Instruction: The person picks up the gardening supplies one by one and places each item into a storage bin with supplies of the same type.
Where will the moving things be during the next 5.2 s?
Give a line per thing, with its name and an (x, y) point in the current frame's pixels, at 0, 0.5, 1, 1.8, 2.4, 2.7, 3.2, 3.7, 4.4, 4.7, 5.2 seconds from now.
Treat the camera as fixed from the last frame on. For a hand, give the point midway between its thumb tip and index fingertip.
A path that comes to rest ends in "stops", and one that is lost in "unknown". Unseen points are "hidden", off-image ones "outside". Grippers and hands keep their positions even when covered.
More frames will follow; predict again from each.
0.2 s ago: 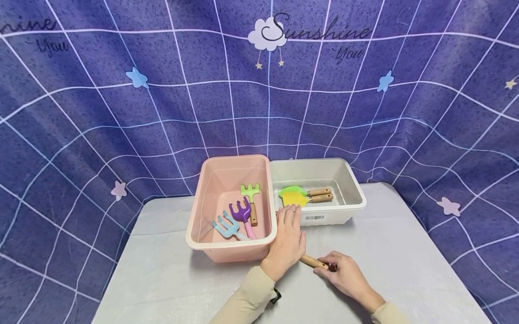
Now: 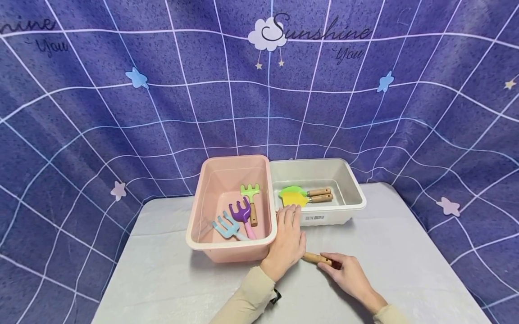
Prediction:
yellow toy shovel with wooden handle: (305, 257) (306, 255) (307, 256) (316, 253) (322, 251) (325, 250) (329, 249) (333, 246) (340, 243) (343, 241) (346, 241)
right hand: (314, 260) (316, 257) (319, 258) (328, 256) (335, 254) (338, 252) (343, 251) (346, 249) (356, 247) (360, 245) (363, 245)

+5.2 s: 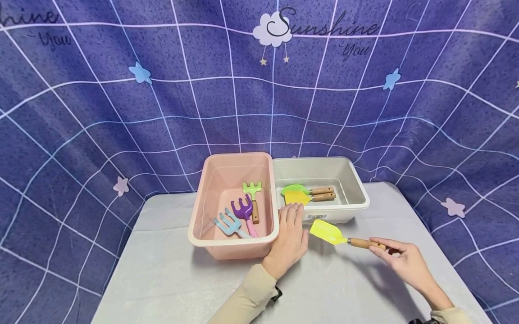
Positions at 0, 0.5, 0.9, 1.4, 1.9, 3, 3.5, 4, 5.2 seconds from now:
yellow toy shovel with wooden handle: (348, 240) (350, 239) (352, 237) (353, 234) (353, 230) (355, 229) (358, 225) (357, 215) (350, 206)
right hand: (365, 245) (370, 244) (372, 241) (373, 237) (373, 233) (376, 230) (379, 226) (378, 218) (371, 207)

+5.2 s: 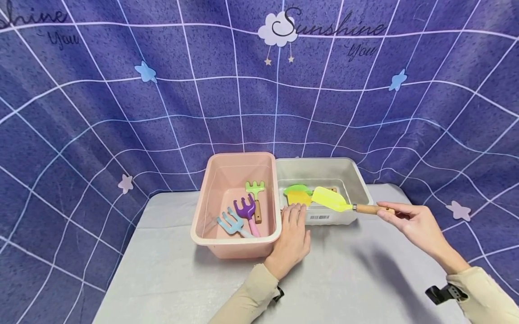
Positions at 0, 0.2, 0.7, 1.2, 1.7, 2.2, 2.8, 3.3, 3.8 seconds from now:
yellow toy shovel with wooden handle: (354, 207) (352, 206) (350, 202) (347, 200) (342, 196) (335, 194) (330, 192) (329, 189) (326, 189)
right hand: (374, 209) (372, 207) (370, 204) (365, 200) (360, 195) (353, 193) (347, 190) (345, 186) (342, 184)

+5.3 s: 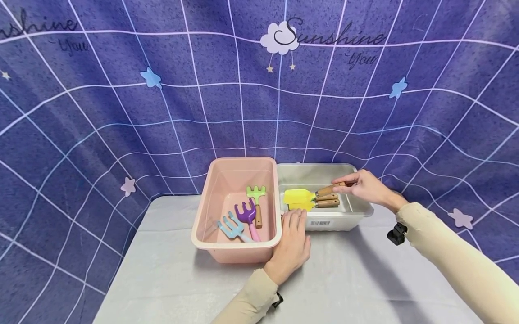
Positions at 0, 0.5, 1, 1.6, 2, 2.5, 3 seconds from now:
right hand: (328, 187) (326, 188) (329, 186) (330, 186) (335, 189) (342, 192) (349, 203)

